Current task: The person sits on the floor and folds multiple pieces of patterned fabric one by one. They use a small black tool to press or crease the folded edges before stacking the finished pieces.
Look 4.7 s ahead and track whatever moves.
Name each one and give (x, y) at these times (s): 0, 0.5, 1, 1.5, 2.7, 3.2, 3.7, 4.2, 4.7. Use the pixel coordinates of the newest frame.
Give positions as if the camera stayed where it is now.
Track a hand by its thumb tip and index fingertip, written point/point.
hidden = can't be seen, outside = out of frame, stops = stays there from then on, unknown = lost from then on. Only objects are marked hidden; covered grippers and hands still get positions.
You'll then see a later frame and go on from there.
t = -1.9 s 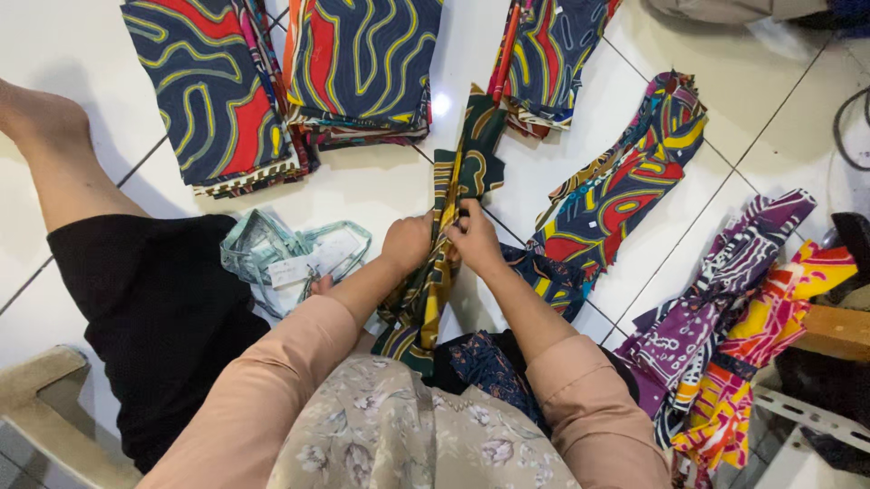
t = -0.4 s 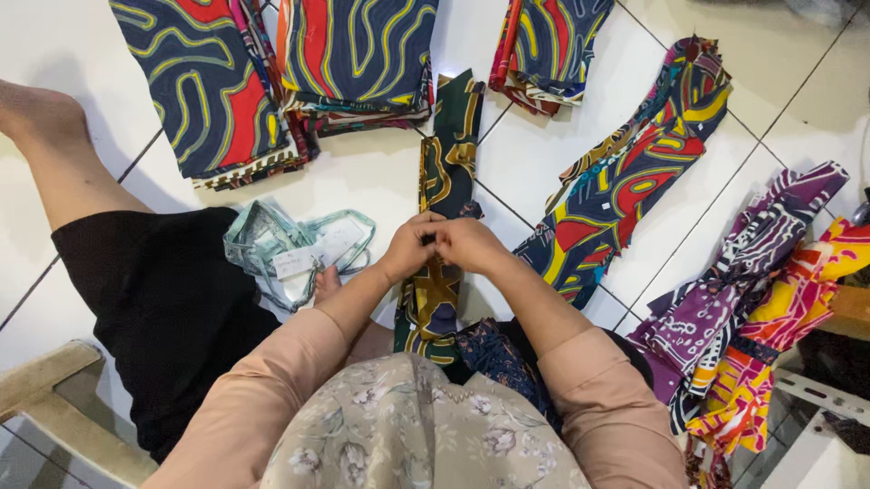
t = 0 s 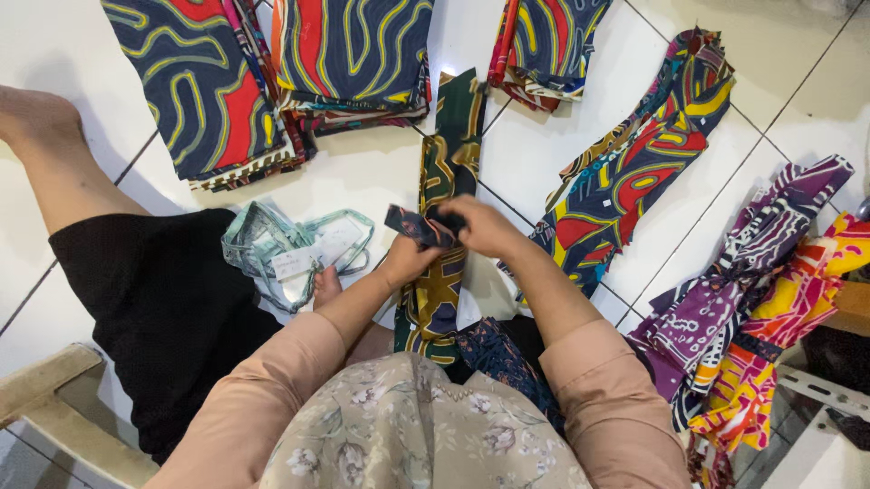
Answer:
green and gold patterned fabric bundle: (446, 211) (446, 211) (446, 211) (446, 211) (446, 211) (446, 211) (446, 211) (446, 211) (432, 225)
dark fabric tie strip: (424, 227) (428, 215) (434, 234) (442, 231) (443, 236) (435, 239) (418, 228) (427, 236) (419, 240)
left hand: (435, 251)/(444, 238) (446, 224)/(439, 226) (436, 255)/(431, 240) (424, 236)/(420, 239) (441, 247)/(447, 237) (422, 227)/(427, 226) (432, 237)/(423, 212) (418, 227)/(413, 210) (428, 231)/(431, 231)
right hand: (464, 226)/(444, 200) (448, 227)/(455, 214) (451, 240)/(450, 239) (463, 230)/(467, 233) (459, 232)/(443, 211) (454, 258)/(456, 258) (439, 247)/(439, 227) (436, 236)/(438, 223) (433, 239)/(426, 223)

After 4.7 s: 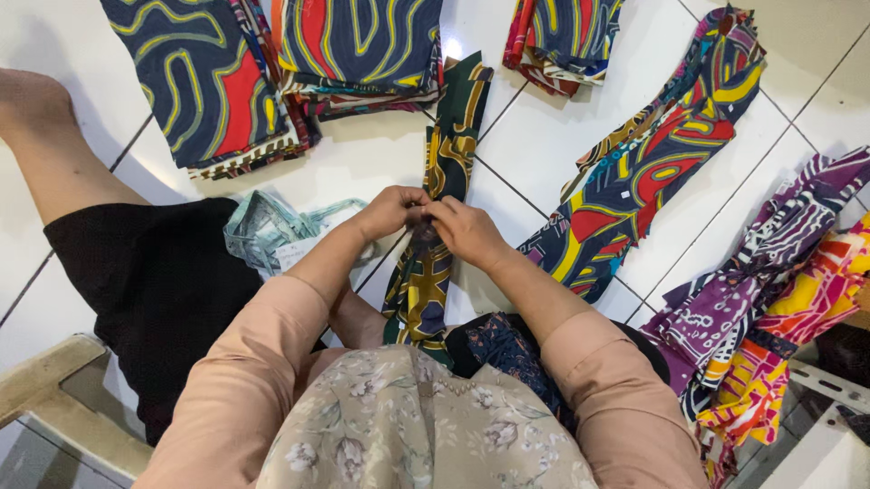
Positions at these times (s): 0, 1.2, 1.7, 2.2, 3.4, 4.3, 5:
green and gold patterned fabric bundle: (438, 211) (823, 254) (773, 265) stops
dark fabric tie strip: (423, 224) (818, 229) hidden hidden hidden hidden hidden
wide navy swirl-print fabric panel: (360, 41) (360, 41) (360, 41) outside (443, 69) stops
navy, red and yellow folded fabric panel: (197, 82) (197, 82) (197, 82) outside (151, 36) (431, 184) (460, 248)
small navy swirl-print fabric piece: (574, 30) (574, 30) (574, 30) (574, 30) (574, 30) (574, 30) outside
small gray label scrap: hidden (417, 254) (417, 254) (417, 254) (488, 275) (393, 80) (393, 80)
left hand: (433, 215)/(435, 214) (409, 240)/(411, 220) (335, 221)/(333, 201) (216, 126)/(174, 96) (234, 109)/(228, 108) (454, 303)/(451, 288) unknown
right hand: (438, 223)/(431, 207) (822, 250)/(868, 219) (705, 242)/(742, 215) (421, 42)/(430, 59) (465, 241)/(483, 246) (450, 168)/(451, 142) (554, 10)/(557, 9)

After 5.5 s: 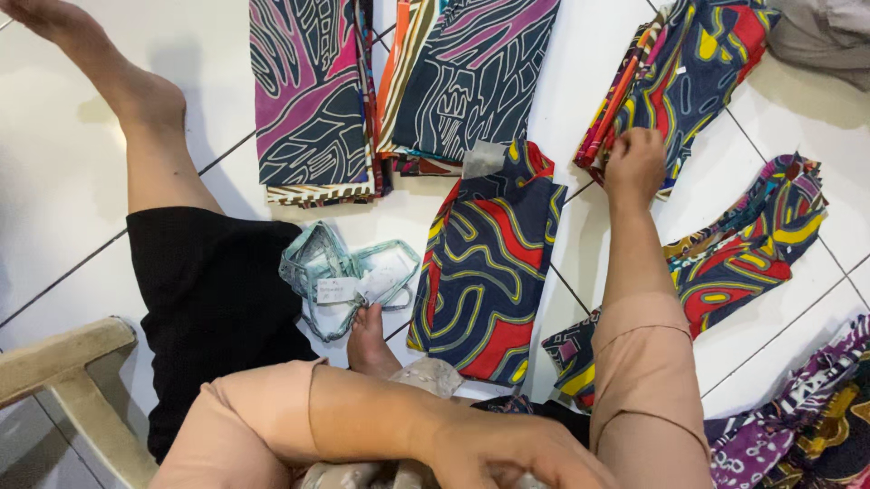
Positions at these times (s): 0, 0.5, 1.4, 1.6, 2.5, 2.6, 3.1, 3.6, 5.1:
small navy swirl-print fabric piece: (700, 75) (527, 186) (478, 256) (492, 260) (459, 246) (459, 246) (459, 246) (459, 246) hidden
long curved navy swirl-print fabric piece: (727, 272) (727, 272) (694, 305) (705, 326) (730, 322) (744, 313) (729, 346) (579, 269) hidden
left hand: outside (464, 238)/(496, 247) (460, 300)/(441, 262) (510, 332)/(514, 306) (609, 361)/(594, 358) (615, 347)/(607, 352) (617, 418)/(630, 375) (470, 414)/(471, 376) unknown
right hand: (623, 141)/(626, 140) (551, 274)/(546, 253) (681, 288)/(685, 291) (679, 320)/(689, 324) (684, 337)/(666, 355) (705, 332)/(674, 358) (750, 306)/(736, 297) (596, 217)/(617, 182) unknown

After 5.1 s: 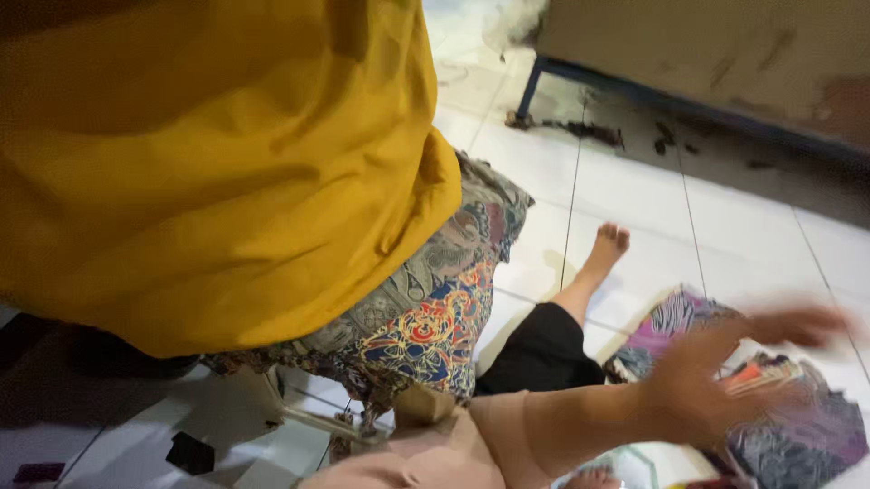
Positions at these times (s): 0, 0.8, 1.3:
left hand: (778, 417)/(782, 368) outside outside

